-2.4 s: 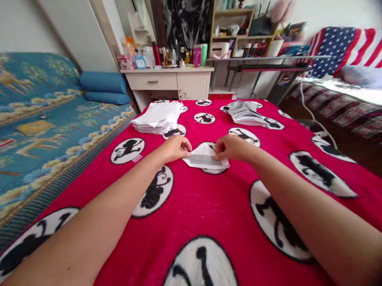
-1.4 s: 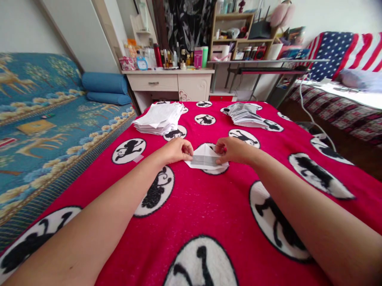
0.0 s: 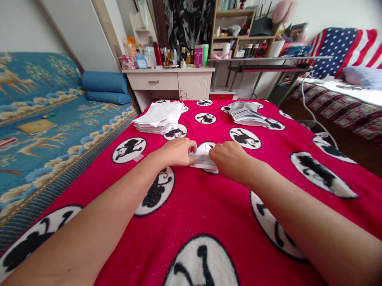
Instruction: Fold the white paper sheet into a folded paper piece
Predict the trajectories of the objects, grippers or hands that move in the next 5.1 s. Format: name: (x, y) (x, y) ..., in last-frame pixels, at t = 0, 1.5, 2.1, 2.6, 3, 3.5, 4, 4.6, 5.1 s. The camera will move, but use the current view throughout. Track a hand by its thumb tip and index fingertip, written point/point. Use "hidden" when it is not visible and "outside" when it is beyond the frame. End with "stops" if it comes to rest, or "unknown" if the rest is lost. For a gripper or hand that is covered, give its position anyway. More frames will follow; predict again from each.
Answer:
white folded paper sheet: (203, 158) (203, 146) (207, 157) (205, 161) (205, 161) (205, 163) (207, 163) (207, 161) (202, 154)
left hand: (195, 161)/(194, 153) (192, 149)/(192, 151) (196, 154)/(196, 151) (191, 155)/(189, 154) (192, 156)/(190, 158) (198, 158)/(197, 157) (204, 158)/(196, 158) (198, 159)/(193, 152) (194, 148)/(190, 148)
right hand: (218, 162)/(215, 159) (219, 140)/(219, 143) (214, 153)/(213, 149) (219, 153)/(212, 154) (215, 156)/(213, 157) (211, 159)/(210, 159) (209, 157)/(212, 160) (220, 159)/(219, 154) (213, 152)/(215, 152)

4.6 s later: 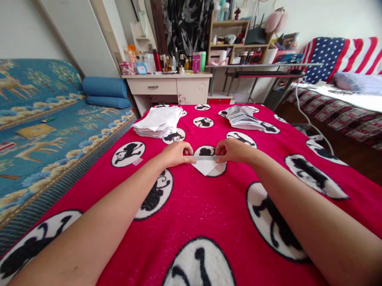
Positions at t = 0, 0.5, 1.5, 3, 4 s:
white folded paper sheet: (205, 164) (200, 157) (207, 141) (202, 134) (202, 133)
left hand: (196, 162)/(192, 156) (192, 152)/(188, 151) (197, 132)/(198, 138) (204, 130)/(203, 135) (201, 137)/(198, 135)
right hand: (218, 162)/(217, 157) (211, 155)/(213, 155) (206, 143)/(210, 149) (206, 134)/(205, 144) (207, 138)/(203, 139)

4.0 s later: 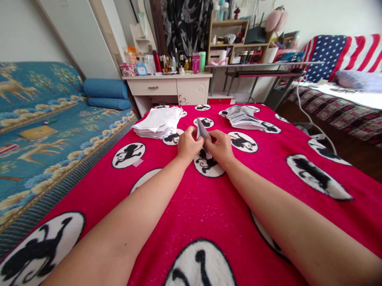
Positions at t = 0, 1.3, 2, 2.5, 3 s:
white folded paper sheet: (202, 133) (210, 140) (206, 137) (203, 140) (204, 143)
left hand: (201, 137)/(198, 136) (199, 139)/(212, 142) (207, 141)/(201, 140) (207, 138)/(201, 129) (208, 137)/(203, 136)
right hand: (207, 139)/(203, 140) (213, 140)/(211, 141) (214, 125)/(212, 137) (206, 136)/(206, 138) (206, 135)/(207, 142)

